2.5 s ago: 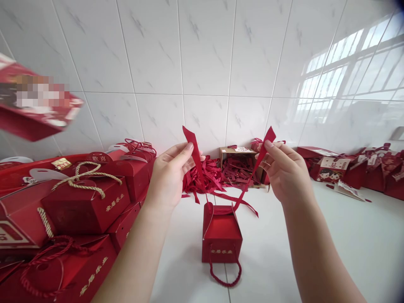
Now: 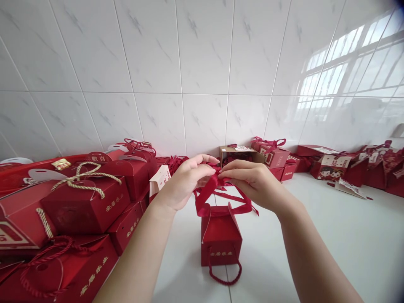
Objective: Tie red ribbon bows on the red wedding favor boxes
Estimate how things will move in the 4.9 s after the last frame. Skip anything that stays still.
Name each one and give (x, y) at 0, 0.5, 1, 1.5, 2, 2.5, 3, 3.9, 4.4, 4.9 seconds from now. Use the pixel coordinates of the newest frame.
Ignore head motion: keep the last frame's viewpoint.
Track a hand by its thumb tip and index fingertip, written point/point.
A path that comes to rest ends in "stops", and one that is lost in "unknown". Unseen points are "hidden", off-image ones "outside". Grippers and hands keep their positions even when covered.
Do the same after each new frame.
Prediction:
red satin ribbon: (213, 183) (214, 185) (221, 204) (212, 191) (211, 197) (219, 208) (219, 217) (217, 221) (221, 219) (226, 221)
left hand: (218, 167)/(219, 163) (216, 167)/(221, 166) (200, 183)/(194, 180) (205, 177)/(201, 175) (204, 178)/(202, 180) (166, 198)/(167, 195) (171, 227)/(178, 216) (209, 222)/(202, 219) (213, 225)/(199, 223) (210, 225)/(203, 215)
right hand: (231, 178)/(215, 182) (230, 176)/(217, 174) (250, 193)/(245, 196) (220, 191)/(226, 183) (228, 192)/(225, 193) (274, 203)/(276, 211) (273, 219)/(270, 211) (222, 213)/(236, 217) (233, 220)/(255, 234) (244, 215)/(255, 233)

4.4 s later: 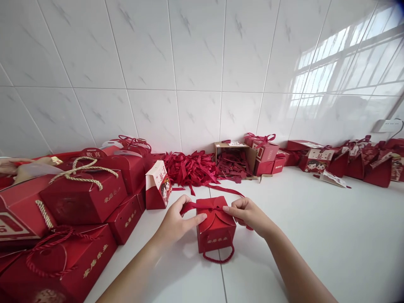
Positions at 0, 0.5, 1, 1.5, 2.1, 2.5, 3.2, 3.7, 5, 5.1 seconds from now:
small red favor box with rope handle: (215, 226) (218, 228) (224, 232) (224, 231) (221, 228) (224, 232) (223, 234) (224, 232) (219, 232) (218, 231)
red satin ribbon: (213, 207) (218, 208) (233, 202) (225, 197) (217, 203) (223, 204) (220, 204) (224, 200) (216, 204) (216, 202)
left hand: (206, 212)/(193, 212) (203, 212)/(197, 205) (228, 202)/(223, 183) (220, 195)/(215, 180) (207, 196)/(204, 195) (210, 201)/(204, 217) (237, 185)/(230, 201) (222, 207)/(223, 205) (213, 202)/(213, 201) (212, 201)/(210, 202)
right hand: (224, 207)/(244, 218) (234, 202)/(243, 218) (245, 201)/(244, 215) (226, 200)/(222, 204) (226, 202)/(225, 209) (227, 202)/(227, 210) (222, 210)/(222, 220) (225, 198)/(228, 212) (219, 203)/(215, 214) (218, 201)/(214, 212)

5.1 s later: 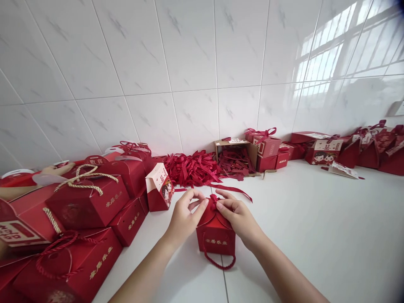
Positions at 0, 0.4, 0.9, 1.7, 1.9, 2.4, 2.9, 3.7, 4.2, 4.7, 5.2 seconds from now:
small red favor box with rope handle: (216, 231) (207, 234) (203, 240) (211, 236) (210, 237) (211, 236) (211, 238) stops
red satin ribbon: (213, 202) (211, 207) (207, 222) (208, 219) (208, 219) (211, 220) (213, 218) stops
left hand: (209, 201)/(207, 202) (209, 209)/(210, 211) (203, 214)/(207, 216) (200, 213)/(201, 217) (204, 221)/(203, 220) (208, 214)/(201, 224) (210, 210)/(202, 223) (215, 215)/(194, 222) (214, 216)/(205, 223) (215, 217)/(205, 224) (214, 216)/(202, 224)
right hand: (214, 201)/(211, 212) (216, 202)/(207, 213) (212, 226)/(218, 223) (223, 214)/(222, 217) (218, 217)/(214, 208) (216, 215)/(220, 218) (217, 215)/(222, 215) (219, 207)/(225, 212) (229, 197)/(233, 202) (225, 208)/(220, 207) (222, 209)/(220, 213)

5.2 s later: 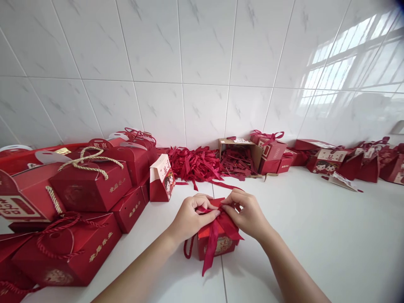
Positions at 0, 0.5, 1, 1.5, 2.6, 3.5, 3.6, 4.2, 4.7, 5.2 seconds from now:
small red favor box with rope handle: (217, 234) (218, 231) (217, 231) (217, 231) (216, 233) (215, 235) (215, 235) (209, 230) (267, 174) (280, 177)
red satin ribbon: (218, 215) (219, 213) (219, 213) (218, 214) (214, 211) (211, 216) (211, 216) (208, 208) (267, 164) (286, 167)
left hand: (218, 211)/(205, 218) (219, 209)/(211, 216) (220, 209)/(217, 213) (220, 209)/(216, 213) (213, 197)/(212, 209) (214, 196)/(212, 212) (214, 196)/(208, 214) (198, 186)/(199, 183) (186, 177)/(181, 175) (190, 180)/(184, 177)
right hand: (226, 205)/(224, 209) (230, 202)/(226, 202) (232, 207)/(223, 208) (223, 206)/(222, 212) (226, 200)/(234, 210) (216, 215)/(215, 217) (216, 216)/(216, 219) (221, 249)/(210, 202) (266, 184)/(286, 174) (241, 189)/(251, 176)

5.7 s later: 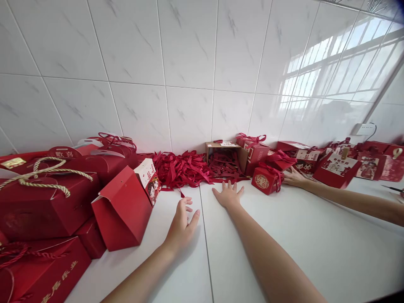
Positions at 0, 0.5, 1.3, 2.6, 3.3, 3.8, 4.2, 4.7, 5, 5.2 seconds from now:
gold strip: hidden (295, 174) (295, 174) (295, 174) (295, 174) (291, 172) (296, 174) (305, 185) (286, 198) (259, 199)
dark red flower-tipped strip: hidden hidden hidden hidden hidden hidden (304, 180) (313, 193) (297, 204) (269, 203)
gold strip: hidden hidden hidden (217, 188) (226, 192) stops
left hand: (197, 209)/(192, 201) (189, 219)/(193, 199) (184, 209)/(179, 201) (198, 223)/(203, 211) (199, 224)/(203, 214) (198, 230)/(200, 210) (201, 230)/(201, 214) (203, 225)/(203, 215) (204, 225)/(204, 218) (204, 226)/(203, 219)
right hand: (214, 188)/(224, 181) (193, 219)/(183, 216) (229, 185)/(229, 181) (225, 184)/(223, 181) (287, 185)/(300, 182) (288, 177)/(296, 174) (290, 178)/(299, 176) (293, 193)/(307, 193) (274, 210)/(282, 208) (252, 215)/(255, 208)

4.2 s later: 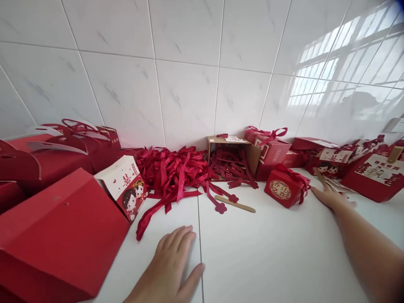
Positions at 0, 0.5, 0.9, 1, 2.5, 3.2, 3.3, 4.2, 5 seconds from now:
gold strip: (322, 179) (344, 198) (323, 220) (283, 221) (183, 268) outside outside (175, 280) (173, 301)
dark red flower-tipped strip: (331, 186) (351, 208) (335, 227) (294, 224) (253, 231) stops
left hand: (197, 265)/(198, 236) (199, 261)/(200, 239) (200, 263)/(201, 245) (200, 265)/(200, 247) unknown
right hand: (313, 184)/(324, 182) (323, 207)/(342, 207) (301, 234)/(311, 230) (271, 242)/(273, 229) (194, 249)/(199, 245) (190, 273)/(192, 268) (190, 277)/(191, 275) (194, 259)/(192, 259) (190, 268)/(187, 274)

